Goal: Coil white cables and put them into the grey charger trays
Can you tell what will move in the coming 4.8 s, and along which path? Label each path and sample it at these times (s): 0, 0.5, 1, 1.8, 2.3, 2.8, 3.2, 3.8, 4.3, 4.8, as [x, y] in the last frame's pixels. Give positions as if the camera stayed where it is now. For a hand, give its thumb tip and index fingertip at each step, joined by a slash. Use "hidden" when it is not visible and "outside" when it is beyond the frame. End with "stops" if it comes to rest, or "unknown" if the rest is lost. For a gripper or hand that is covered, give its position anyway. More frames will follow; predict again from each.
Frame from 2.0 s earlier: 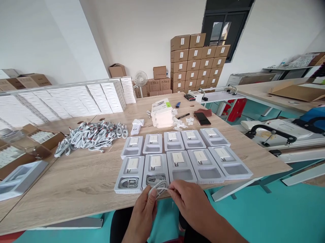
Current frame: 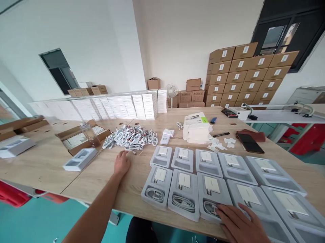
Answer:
white coiled cable: [130, 153] [130, 155] [149, 174] [204, 216] [204, 217] [206, 224] [202, 221] [204, 217] [203, 216] [211, 220]
left hand: [131, 156]/[129, 151] [131, 157]/[125, 154] [146, 181]/[144, 171] unknown

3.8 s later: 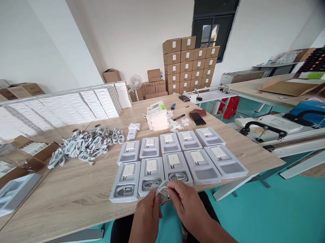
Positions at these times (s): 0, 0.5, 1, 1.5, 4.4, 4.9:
white coiled cable: [162, 192] [162, 191] [168, 192] [202, 171] stops
left hand: [158, 190]/[164, 204] [157, 196]/[159, 187] [162, 192]/[168, 193] [171, 183]/[171, 170] [61, 196]/[65, 192] [93, 174]/[82, 182]
right hand: [169, 189]/[168, 194] [168, 186]/[167, 193] [176, 188]/[175, 186] [210, 168]/[209, 168] unknown

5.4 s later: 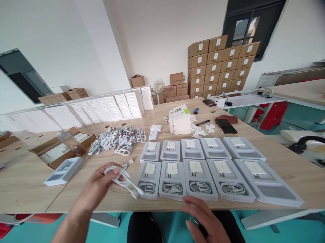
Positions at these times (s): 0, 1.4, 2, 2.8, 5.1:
white coiled cable: [123, 180] [195, 218] [193, 220] [191, 217] [271, 187]
white coiled cable: [126, 165] [126, 165] [126, 165] [126, 165] [136, 173]
left hand: [122, 169]/[122, 175] [182, 204]/[189, 236] [193, 222]/[186, 233] [188, 219]/[192, 234] [136, 180]/[132, 170]
right hand: [185, 217]/[179, 196] [203, 216]/[201, 234] [212, 239]/[197, 208] [199, 217]/[202, 227] [242, 201]/[233, 187]

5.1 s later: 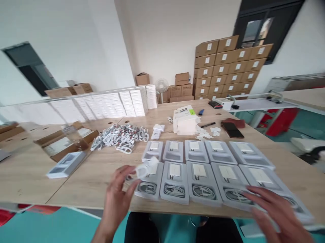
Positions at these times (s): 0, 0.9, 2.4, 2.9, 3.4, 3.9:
white coiled cable: [140, 172] [196, 209] [191, 212] [187, 214] [191, 214] [191, 215]
left hand: [139, 179]/[135, 169] [187, 207]/[191, 229] [186, 215]/[185, 199] [185, 208]/[186, 203] [189, 215]/[191, 211] [190, 213]/[189, 208]
right hand: [253, 213]/[243, 196] [207, 206]/[212, 215] [214, 212]/[207, 198] [207, 215]/[205, 220] [199, 207]/[197, 216] [197, 213]/[197, 210]

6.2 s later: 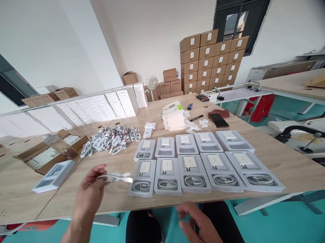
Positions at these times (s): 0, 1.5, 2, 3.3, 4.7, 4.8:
white coiled cable: [115, 178] [176, 204] [182, 199] [177, 204] [160, 152] [160, 153]
left hand: [107, 177]/[105, 167] [172, 196]/[179, 201] [176, 198]/[179, 197] [178, 201]/[180, 198] [135, 162]/[136, 155] [137, 162]/[137, 156]

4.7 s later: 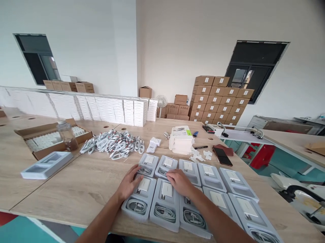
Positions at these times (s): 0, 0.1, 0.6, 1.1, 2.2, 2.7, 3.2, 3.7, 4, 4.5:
white coiled cable: [119, 155] [119, 155] [119, 155] [146, 182] [194, 231] [190, 226] [188, 233] [184, 226] [186, 228] [188, 228]
left hand: [142, 175]/[142, 167] [143, 175]/[143, 168] [121, 156]/[117, 156] [144, 173]/[141, 186] [180, 224]/outside [183, 228]/outside [186, 239]/[175, 217] [169, 222]/[174, 218] [173, 225]/[178, 221] [179, 223]/[179, 219]
right hand: [169, 175]/[165, 177] [167, 177]/[165, 180] [179, 214]/[172, 209] [204, 235]/[195, 215] [197, 221]/[195, 232] [194, 231]/[193, 218] [190, 232]/[189, 235] [193, 231]/[194, 241] [189, 223]/[189, 234] [192, 225]/[189, 235]

